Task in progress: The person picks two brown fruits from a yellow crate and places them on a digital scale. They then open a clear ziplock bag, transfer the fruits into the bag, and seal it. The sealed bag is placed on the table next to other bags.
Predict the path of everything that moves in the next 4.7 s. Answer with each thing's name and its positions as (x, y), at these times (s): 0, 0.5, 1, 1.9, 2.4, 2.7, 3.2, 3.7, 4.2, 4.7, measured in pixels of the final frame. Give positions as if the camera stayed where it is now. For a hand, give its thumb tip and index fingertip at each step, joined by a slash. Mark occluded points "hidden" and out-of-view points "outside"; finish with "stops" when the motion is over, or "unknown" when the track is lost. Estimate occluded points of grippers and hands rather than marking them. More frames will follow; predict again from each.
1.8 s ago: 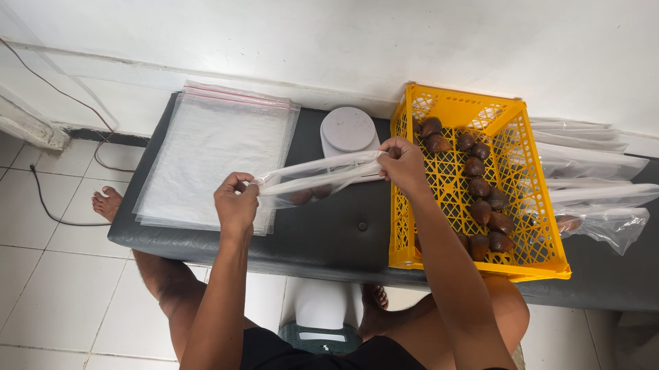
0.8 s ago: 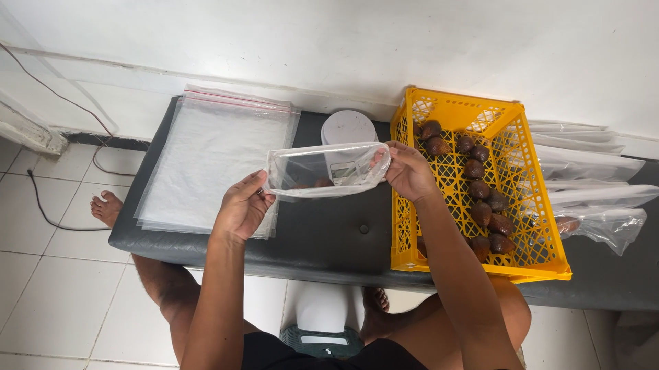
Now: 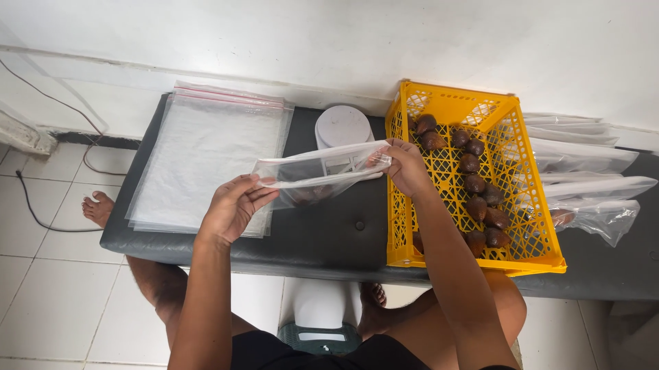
left hand: (257, 177)/(263, 178) (257, 173)/(254, 169) (247, 185)/(247, 181) (244, 174)/(251, 172) (248, 175)/(251, 174) (248, 176)/(250, 175) (247, 176)/(250, 175) (251, 179)/(252, 176) (265, 192)/(257, 179) (254, 194)/(260, 184)
right hand: (383, 149)/(378, 145) (373, 153)/(373, 150) (384, 158)/(381, 150) (387, 150)/(374, 143) (378, 153)/(372, 149) (377, 151)/(374, 152) (375, 150)/(373, 151) (373, 151)/(371, 153) (370, 154)/(371, 155) (371, 159)/(376, 152)

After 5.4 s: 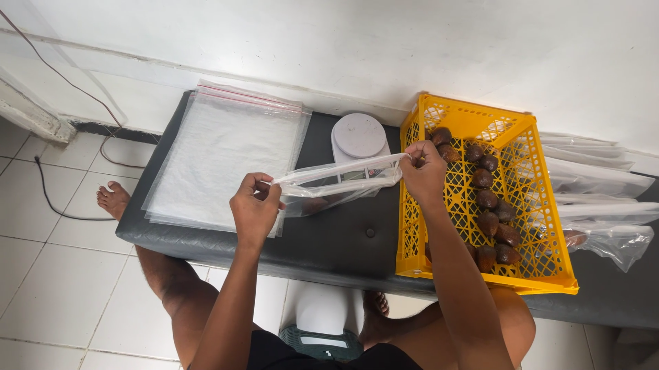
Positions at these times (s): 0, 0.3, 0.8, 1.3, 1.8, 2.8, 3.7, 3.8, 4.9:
left hand: (274, 190)/(273, 183) (279, 186)/(269, 178) (285, 187)/(270, 173) (283, 185)/(268, 171) (290, 184)/(264, 167) (262, 178)/(260, 171) (259, 178)/(268, 168) (259, 174)/(266, 163) (252, 157)/(255, 150)
right hand: (408, 159)/(408, 153) (409, 161)/(408, 152) (407, 160)/(406, 150) (398, 154)/(396, 148) (392, 165)/(394, 144) (418, 152)/(411, 159) (410, 164)/(407, 159) (413, 162)/(410, 156) (445, 159)/(440, 151)

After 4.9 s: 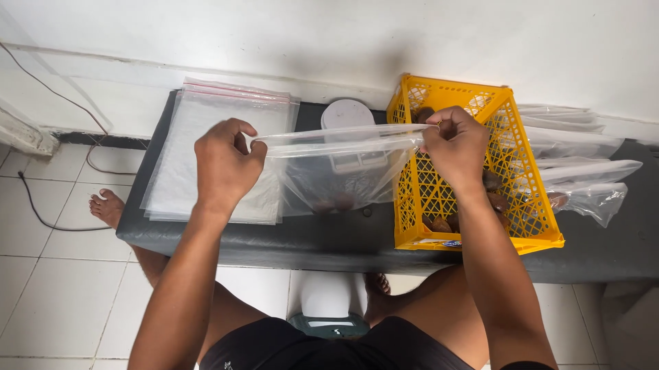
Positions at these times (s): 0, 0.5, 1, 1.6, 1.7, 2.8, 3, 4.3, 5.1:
clear ziplock bag with two brown fruits: (340, 164) (340, 153) (347, 154) (340, 142) (339, 149) (342, 144) (340, 140) (335, 130) (321, 120)
left hand: (251, 143)/(254, 135) (258, 133)/(261, 130) (259, 121)/(260, 114) (255, 124)/(261, 124) (271, 124)/(271, 122) (248, 106)/(244, 96) (238, 107)/(246, 95) (240, 87)/(235, 85) (207, 93)/(248, 54)
right hand: (433, 131)/(428, 124) (427, 130)/(411, 130) (448, 122)/(443, 112) (424, 134)/(413, 133) (413, 136)/(411, 135) (451, 120)/(430, 121) (447, 127)/(430, 123) (439, 108)/(439, 104) (438, 63)/(432, 51)

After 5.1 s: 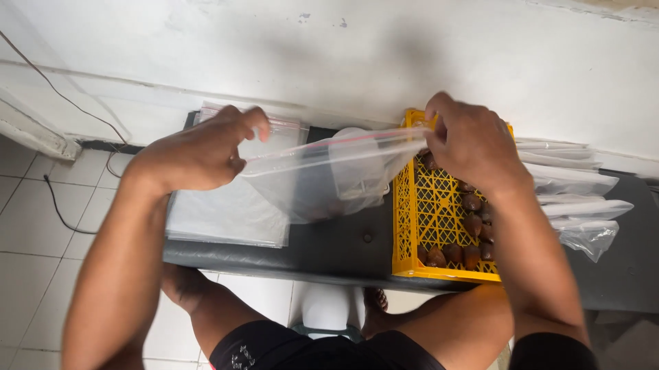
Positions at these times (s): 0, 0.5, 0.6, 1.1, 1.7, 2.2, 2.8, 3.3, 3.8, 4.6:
clear ziplock bag with two brown fruits: (327, 177) (325, 208) (323, 208) (273, 113) (277, 186) (280, 190) (276, 188) (282, 192) (277, 187) (274, 188)
left hand: (231, 160)/(266, 123) (230, 197)/(243, 203) (218, 200)/(235, 209) (176, 65)/(166, 57) (220, 210)/(222, 188) (273, 176)/(264, 159) (275, 169)/(259, 151) (273, 175)/(259, 158) (253, 222)/(241, 207) (227, 179)/(224, 183)
right hand: (433, 134)/(428, 123) (453, 182)/(421, 189) (463, 178)/(412, 180) (366, 48)/(369, 50) (337, 193)/(337, 186) (287, 181)/(277, 159) (285, 166)/(281, 150) (282, 241)/(288, 216) (281, 210)/(290, 185) (280, 226)/(282, 210)

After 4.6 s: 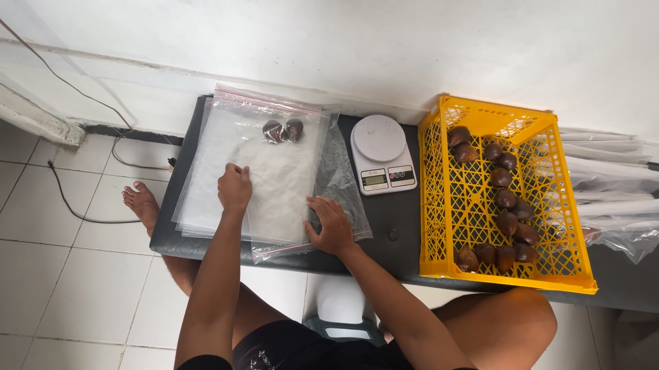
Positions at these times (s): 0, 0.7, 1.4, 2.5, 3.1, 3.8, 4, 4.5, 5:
clear ziplock bag with two brown fruits: (295, 180) (301, 184) (304, 178) (310, 177) (306, 179) stops
left hand: (244, 169)/(241, 174) (264, 178)/(256, 167) (328, 167)/(315, 140) (352, 155)/(333, 128) (292, 171)/(267, 157) (303, 238)/(280, 215) (305, 248)/(282, 220) (361, 270)/(350, 236) (303, 264)/(289, 240)
right hand: (304, 222)/(306, 205) (306, 224)/(306, 209) (315, 230)/(315, 213) (321, 228)/(318, 218) (323, 230)/(319, 220) (323, 245)/(323, 228) (343, 256)/(347, 231) (352, 257)/(356, 231) (373, 241)/(365, 231)

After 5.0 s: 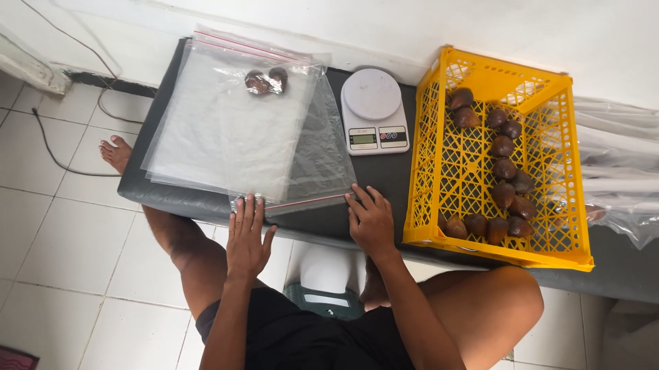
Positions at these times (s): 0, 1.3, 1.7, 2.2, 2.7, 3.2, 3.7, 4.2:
left hand: (276, 227)/(262, 200) (293, 205)/(292, 207) (293, 210)/(289, 209) (235, 200)/(235, 204) (271, 206)/(276, 196) (265, 206)/(267, 198) (262, 186)/(261, 189) (245, 200)/(250, 197)
right hand: (352, 208)/(345, 197) (328, 208)/(331, 200) (337, 192)/(335, 193) (346, 182)/(347, 176) (330, 191)/(317, 190) (321, 191)/(318, 192) (320, 181)/(319, 180) (318, 185)/(321, 184)

